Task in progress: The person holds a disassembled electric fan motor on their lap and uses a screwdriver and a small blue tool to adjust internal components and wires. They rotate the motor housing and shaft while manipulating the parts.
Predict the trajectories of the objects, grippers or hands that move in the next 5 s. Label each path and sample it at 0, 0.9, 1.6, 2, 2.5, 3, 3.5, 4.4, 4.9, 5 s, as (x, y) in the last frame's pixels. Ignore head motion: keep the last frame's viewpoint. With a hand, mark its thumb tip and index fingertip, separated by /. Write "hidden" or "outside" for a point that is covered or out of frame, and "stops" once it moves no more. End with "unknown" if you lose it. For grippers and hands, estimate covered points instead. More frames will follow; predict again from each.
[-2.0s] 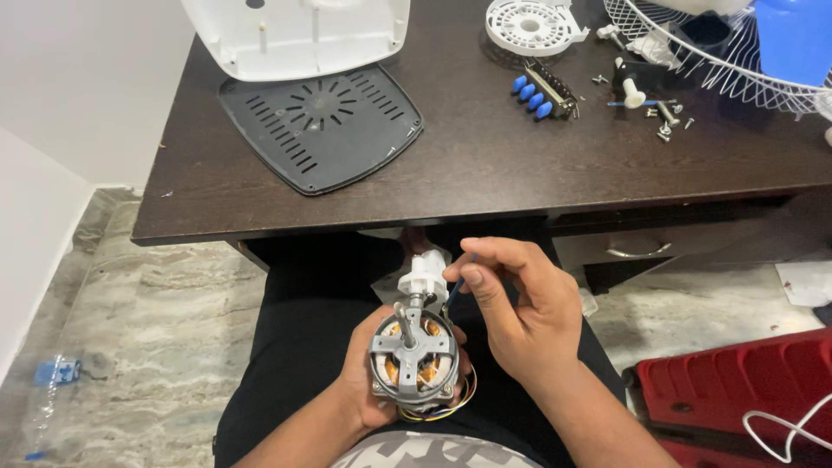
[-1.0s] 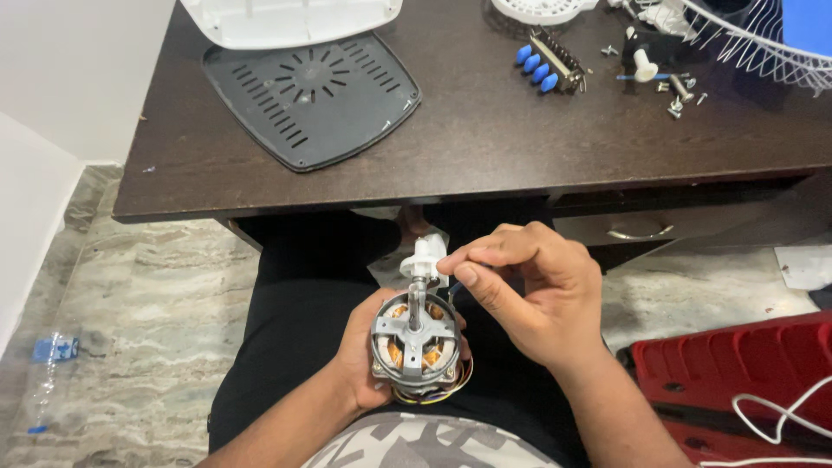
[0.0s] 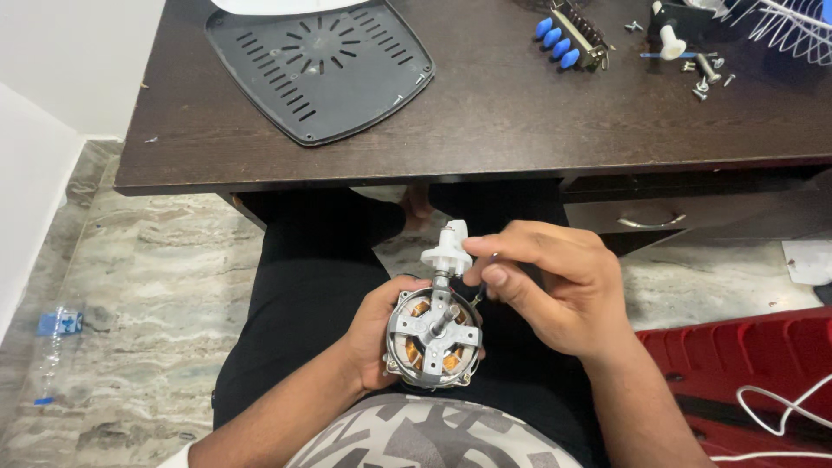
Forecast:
metal fan motor with white bracket: (433, 333) (435, 336) (436, 335) (433, 334) (435, 331) (433, 332) (435, 336) (432, 334) (429, 353) (429, 354)
small blue screwdriver: (484, 282) (491, 273) (504, 257) (500, 264) (498, 275) (486, 272) (488, 272) (508, 270) (488, 289) (493, 304)
left hand: (426, 280)/(474, 306) (426, 283)/(470, 311) (430, 281)/(469, 309) (423, 280)/(469, 305) (424, 279)/(468, 302) (424, 280)/(469, 303) (426, 280)/(472, 305) (429, 280)/(476, 304) (440, 298)/(478, 324) (441, 300)/(477, 321)
right hand: (488, 267)/(472, 243) (485, 281)/(469, 249) (490, 268)/(480, 216) (492, 274)/(477, 212) (489, 284)/(486, 266) (481, 290)/(470, 278) (478, 295)/(466, 247) (484, 283)/(467, 272) (487, 303)/(493, 279) (487, 317)/(499, 298)

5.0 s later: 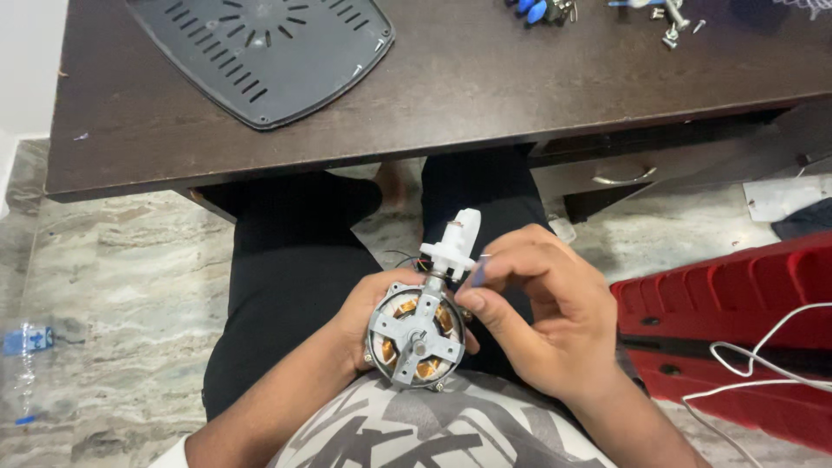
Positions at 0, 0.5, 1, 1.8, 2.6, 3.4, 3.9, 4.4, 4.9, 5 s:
metal fan motor with white bracket: (416, 333) (429, 356) (451, 334) (480, 334) (460, 338) (460, 328) (445, 325) (461, 343) (505, 326) (493, 359)
small blue screwdriver: (476, 276) (510, 265) (494, 231) (510, 250) (530, 253) (526, 239) (532, 238) (533, 261) (574, 306) (573, 316)
left hand: (422, 276)/(462, 293) (420, 265)/(457, 301) (445, 273)/(437, 299) (476, 272)/(480, 259) (489, 278)/(514, 257) (492, 217)/(515, 216) (512, 217)/(498, 206) (536, 265)/(536, 251) (560, 356)/(578, 281) (556, 361)/(580, 281)
right hand: (471, 291)/(482, 269) (502, 291)/(514, 272) (490, 255)/(494, 243) (505, 267)/(507, 258) (527, 263)/(530, 252) (526, 252)/(526, 239) (529, 256)/(540, 206) (521, 285)/(544, 231) (554, 313)/(600, 273) (555, 320)/(601, 284)

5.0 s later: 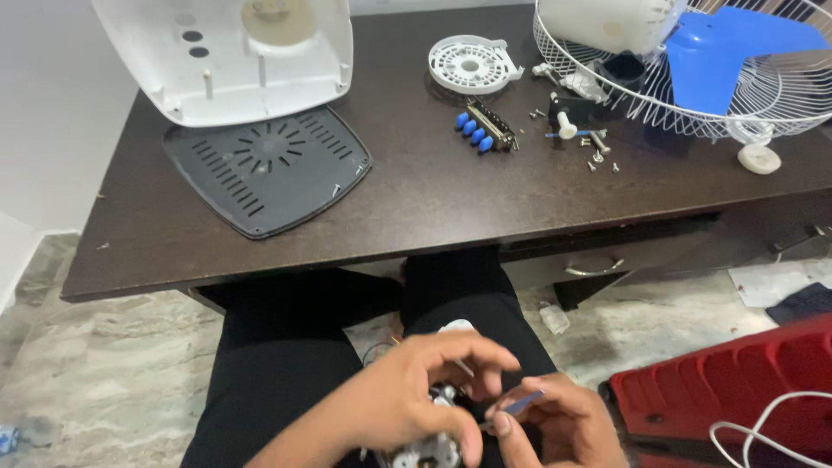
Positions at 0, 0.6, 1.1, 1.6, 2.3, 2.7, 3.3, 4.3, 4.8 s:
metal fan motor with white bracket: (429, 445) (419, 437) (418, 445) (429, 446) (475, 421) (437, 444) (432, 447) stops
small blue screwdriver: (515, 407) (506, 396) (501, 402) hidden hidden (495, 392) hidden hidden (489, 404)
left hand: (481, 447)/(507, 372) (484, 400)/(496, 361) (487, 398)/(501, 378) (503, 410)/(522, 391) (512, 386)/(508, 379) (506, 369)/(511, 362) (507, 380)/(520, 366) (505, 390)/(517, 380) (501, 390)/(510, 384)
right hand: (501, 411)/(536, 376) (494, 407)/(522, 378) (486, 402)/(502, 389) (489, 412)/(504, 401) (495, 401)/(511, 407) (505, 394)/(495, 387) (499, 399)/(495, 389) (494, 405)/(496, 400) (499, 405)/(492, 405)

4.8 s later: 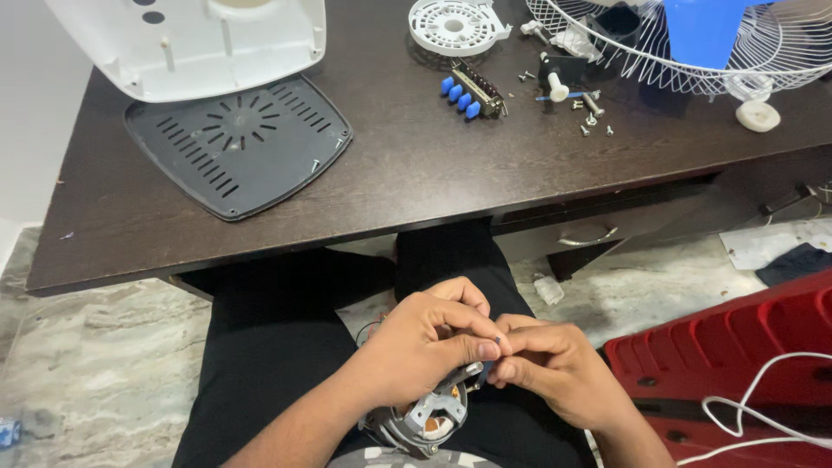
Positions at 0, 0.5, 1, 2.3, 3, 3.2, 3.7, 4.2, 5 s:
metal fan motor with white bracket: (426, 416) (423, 416) (427, 412) (433, 407) (475, 367) (464, 363) (462, 374) (456, 397) (417, 415)
small blue screwdriver: (487, 369) (489, 366) (491, 356) (493, 358) (501, 349) (492, 351) (500, 357) (494, 360) (477, 355)
left hand: (498, 355)/(507, 348) (500, 359)/(511, 349) (495, 358)/(504, 351) (499, 363)/(504, 347) (507, 357)/(511, 338) (499, 338)/(512, 332) (497, 363)/(523, 344) (487, 360)/(523, 342) (474, 349)/(510, 332)
right hand: (497, 369)/(490, 370) (489, 372)/(498, 368) (489, 370)/(493, 366) (494, 363)/(517, 373) (483, 354)/(518, 378) (477, 356)/(515, 378) (488, 369)/(503, 381) (484, 372)/(489, 355) (488, 359)/(480, 342)

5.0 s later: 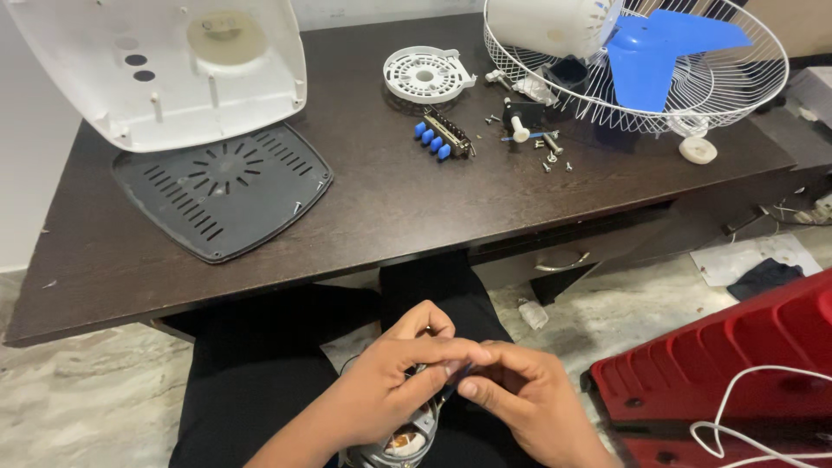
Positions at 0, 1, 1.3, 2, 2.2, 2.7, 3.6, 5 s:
metal fan motor with white bracket: (397, 439) (390, 435) (390, 430) (392, 427) (392, 432) (393, 434) (385, 421) (401, 413)
small blue screwdriver: (455, 378) (443, 381) (443, 373) (449, 348) (456, 345) (445, 356) (425, 352) (415, 327)
left hand: (451, 371)/(484, 354) (441, 363)/(470, 344) (430, 360)/(466, 342) (433, 353)/(465, 321) (433, 352)/(470, 321) (427, 348)/(463, 319) (405, 325)/(434, 310) (410, 342)/(412, 319)
right hand: (466, 382)/(458, 365) (454, 372)/(453, 369) (451, 370)/(450, 368) (445, 354)/(448, 354) (449, 349)/(444, 351) (441, 349)/(442, 351) (424, 341)/(408, 347) (413, 336)/(401, 331)

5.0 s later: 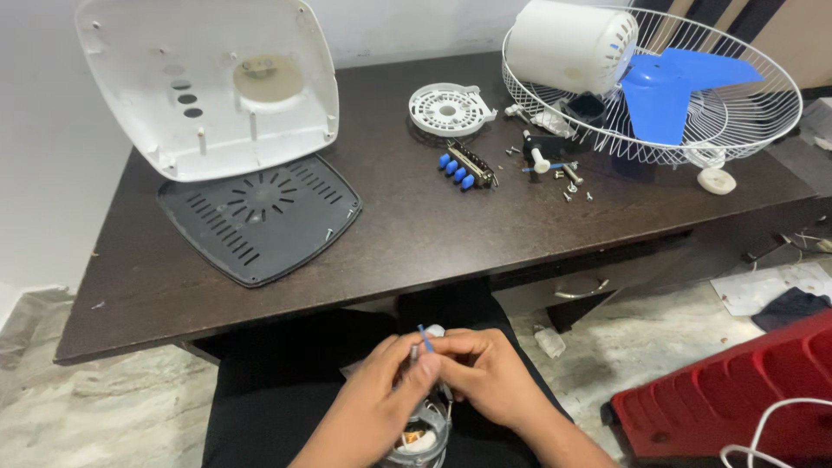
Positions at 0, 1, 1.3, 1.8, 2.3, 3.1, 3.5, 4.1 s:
metal fan motor with white bracket: (417, 438) (376, 463) (397, 419) (414, 408) (446, 401) (404, 405) (385, 401) (378, 401)
small blue screwdriver: (430, 351) (494, 400) (516, 416) (523, 400) (511, 405) (491, 415) (463, 423) hidden
left hand: (427, 367)/(426, 344) (403, 396)/(416, 411) (404, 337)/(420, 390) (406, 333)/(421, 380) (431, 365)/(419, 354) (399, 404)/(400, 356) (379, 397)/(386, 346) (379, 394)/(380, 358)
right hand: (429, 360)/(416, 356) outside/(461, 460) (484, 422)/(475, 414) (489, 407)/(486, 392) (497, 404)/(516, 431) (468, 417)/(471, 412) (439, 429)/(436, 414) (435, 418)/(434, 407)

